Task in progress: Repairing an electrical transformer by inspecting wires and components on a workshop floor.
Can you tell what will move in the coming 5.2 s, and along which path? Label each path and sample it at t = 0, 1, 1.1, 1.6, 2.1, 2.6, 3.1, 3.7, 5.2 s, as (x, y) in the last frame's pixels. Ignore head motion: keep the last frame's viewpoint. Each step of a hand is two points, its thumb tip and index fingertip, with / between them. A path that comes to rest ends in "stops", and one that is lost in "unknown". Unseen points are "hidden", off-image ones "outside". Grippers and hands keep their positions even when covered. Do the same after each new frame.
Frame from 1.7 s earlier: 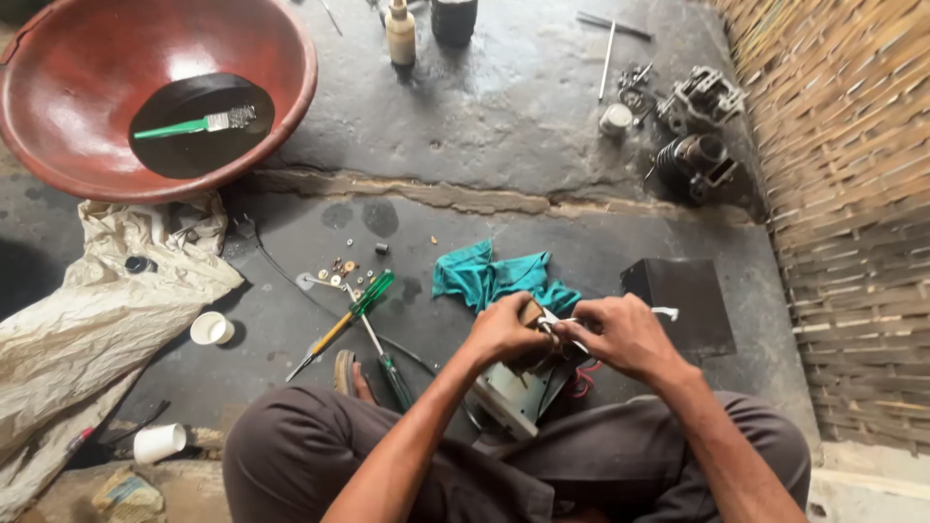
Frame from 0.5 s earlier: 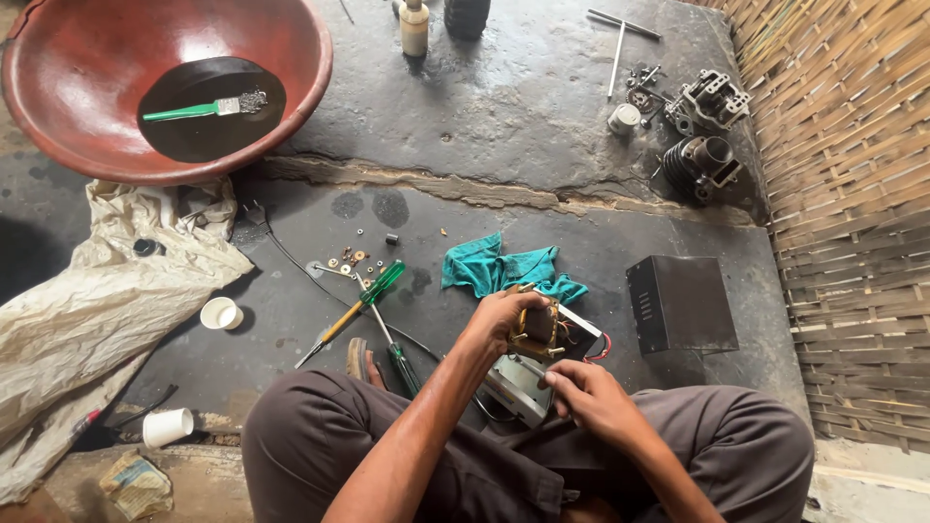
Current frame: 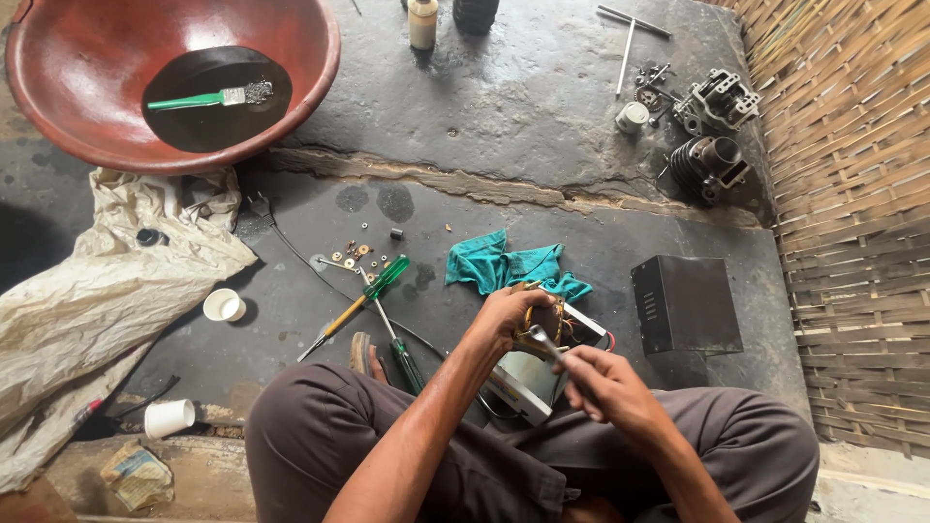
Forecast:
silver ring wrench: (555, 353) (537, 371) (537, 368) (533, 371) (534, 373) (531, 378) (533, 386) (594, 273) (584, 291)
left hand: (549, 299)/(545, 295) (545, 297)/(542, 300) (543, 298)/(540, 303) (553, 305)/(545, 308) (548, 291)/(543, 299) (550, 292)/(544, 303) (551, 301)/(544, 304) (536, 287)/(533, 310) (535, 279)/(532, 308)
right hand: (571, 359)/(557, 372) (547, 372)/(536, 388) (550, 371)/(537, 387) (546, 376)/(535, 393) (544, 377)/(531, 392) (542, 377)/(530, 392) (540, 385)/(532, 404) (597, 271)/(591, 246) (546, 303)/(540, 262)

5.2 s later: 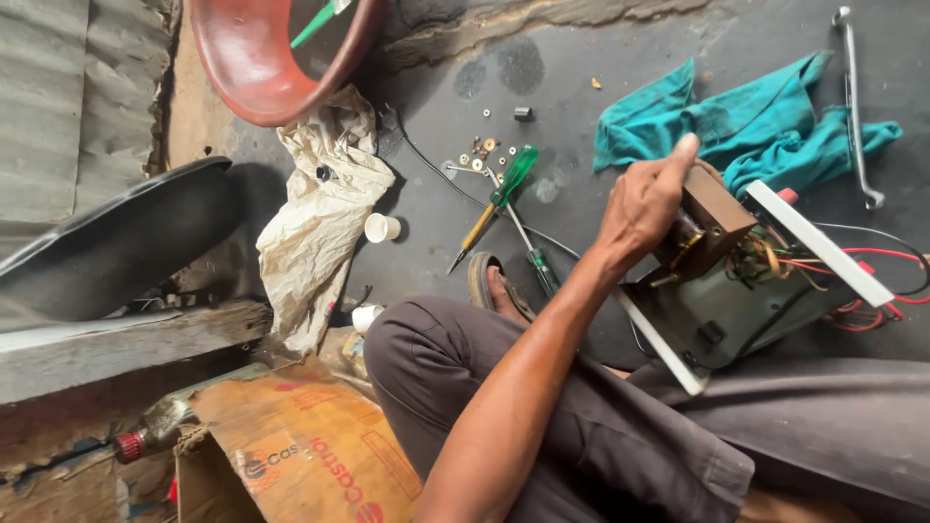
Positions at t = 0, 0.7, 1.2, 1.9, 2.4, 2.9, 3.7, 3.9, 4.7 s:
brown transformer: (700, 225) (683, 245) (691, 254) (663, 240) (672, 235) (672, 236) (671, 237) (672, 236) (655, 231)
white metal chassis with wiring: (748, 293) (748, 293) (748, 293) (690, 295) (704, 287) (710, 286) (712, 284) (703, 287) (708, 305)
left hand: (686, 143)/(690, 181) (671, 160)/(661, 214) (669, 168)/(662, 217) (633, 157)/(627, 193) (635, 165)/(630, 196) (639, 166)/(630, 196) (644, 165)/(632, 195) (642, 165)/(629, 196) (641, 156)/(655, 199)
right hand: (689, 195)/(686, 122) (772, 295)/(771, 220) (801, 273)/(805, 144) (794, 295)/(793, 244) (804, 278)/(813, 237) (817, 275)/(825, 228) (810, 277)/(810, 236) (783, 266)/(802, 236) (782, 221)/(824, 235)

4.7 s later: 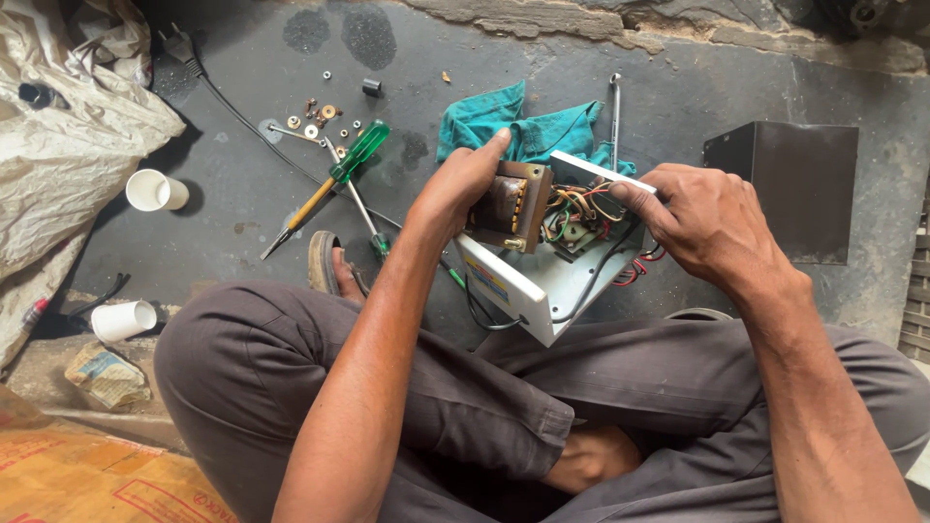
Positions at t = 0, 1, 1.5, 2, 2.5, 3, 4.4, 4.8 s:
brown transformer: (509, 205) (511, 211) (514, 220) (510, 214) (515, 217) (517, 216) (525, 222) (524, 224)
white metal chassis with wiring: (559, 259) (565, 266) (568, 279) (561, 271) (563, 273) (564, 272) (560, 276) (557, 277)
left hand: (503, 131)/(508, 177) (504, 143)/(504, 177) (518, 146)/(518, 187) (502, 140)/(511, 176) (506, 141)/(511, 178) (508, 139)/(512, 177) (531, 152)/(510, 195) (522, 171)/(514, 195)
right hand: (617, 185)/(637, 205) (619, 192)/(651, 210) (615, 213)/(659, 222) (612, 216)/(652, 229) (622, 202)/(655, 225) (623, 199)/(645, 215) (627, 218)/(657, 241) (626, 229)/(656, 251)

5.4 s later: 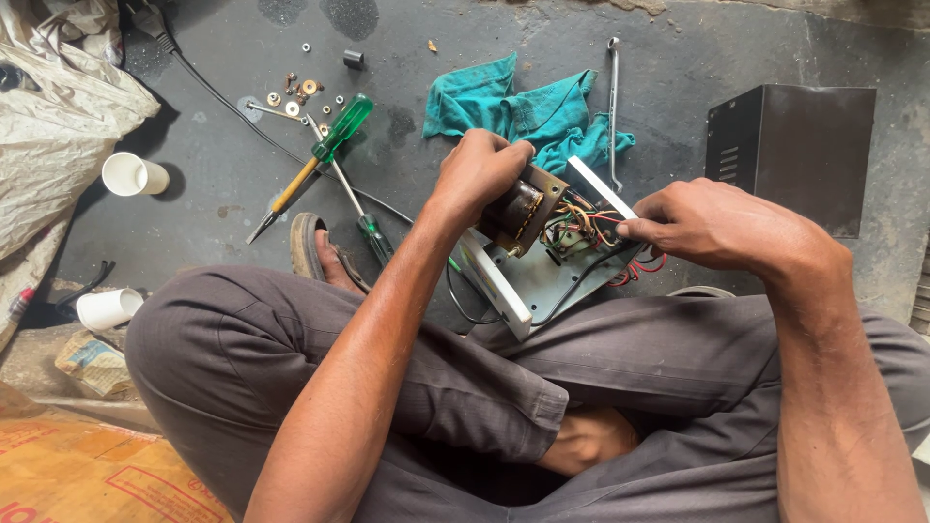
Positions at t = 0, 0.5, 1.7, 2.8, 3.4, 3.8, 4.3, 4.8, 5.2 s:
white metal chassis with wiring: (554, 259) (553, 260) (557, 258) (564, 257) (562, 256) (561, 256) (542, 264) (535, 266) (531, 268)
left hand: (525, 150)/(514, 165) (528, 153)/(517, 160) (534, 152)/(519, 155) (535, 152)/(520, 162) (534, 152)/(520, 161) (535, 149)/(523, 158) (531, 141)/(531, 161) stops
right hand: (618, 225)/(648, 234) (617, 232)/(642, 232) (627, 218)/(637, 231) (616, 235)/(614, 217) (605, 210)/(600, 195) (598, 199)/(595, 182) (599, 219)/(592, 205) (600, 225)/(597, 213) (590, 213)/(592, 210)

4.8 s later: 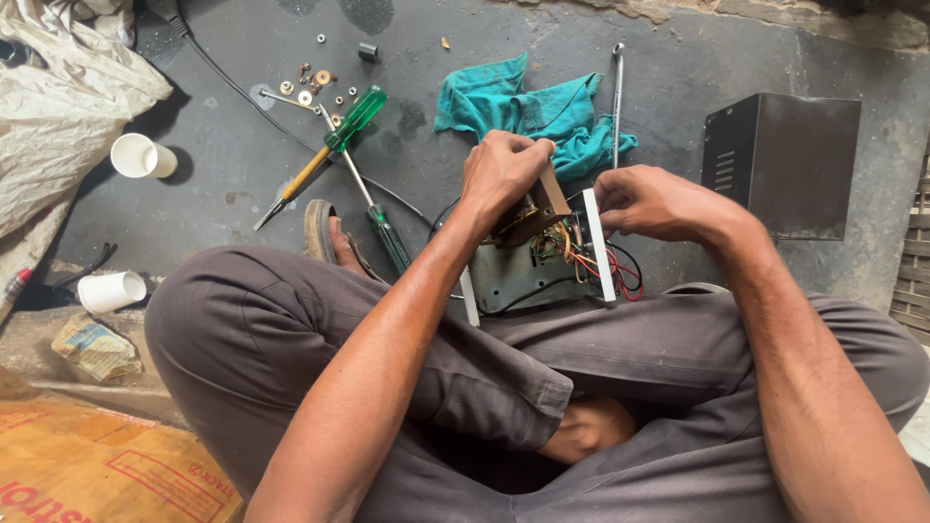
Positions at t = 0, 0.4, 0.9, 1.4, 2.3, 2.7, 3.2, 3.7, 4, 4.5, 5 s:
right hand: (601, 223)/(597, 212) (593, 210)/(593, 209) (582, 212)/(579, 214) (597, 224)/(591, 205) (595, 215)/(599, 206) (595, 217)/(589, 198) (598, 216)/(595, 188) (596, 214)/(592, 190) (602, 221)/(600, 207) (602, 220)/(602, 204) (601, 221)/(598, 199)

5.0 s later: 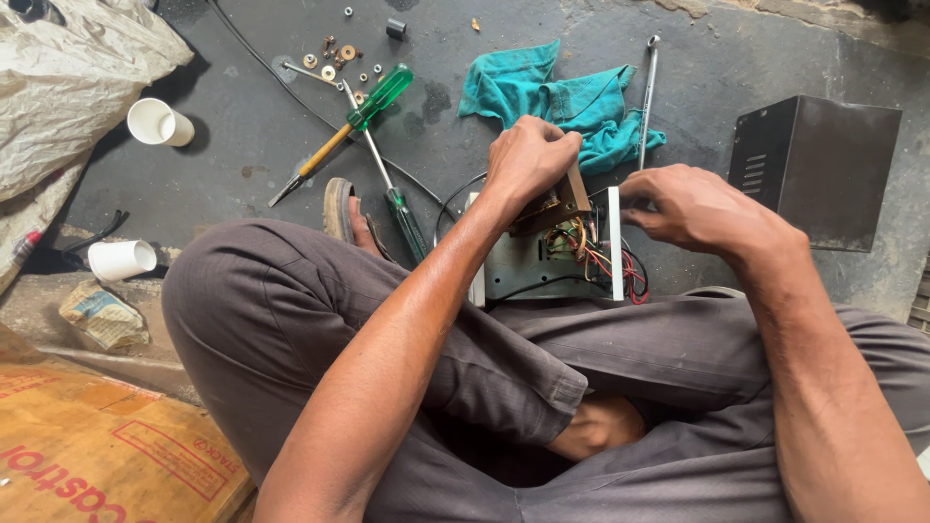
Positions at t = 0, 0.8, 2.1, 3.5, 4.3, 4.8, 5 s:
right hand: (624, 216)/(621, 194) (622, 213)/(623, 196) (622, 218)/(619, 193) (619, 213)/(620, 196) (617, 216)/(614, 190) (616, 216)/(616, 185) (612, 201)/(605, 174)

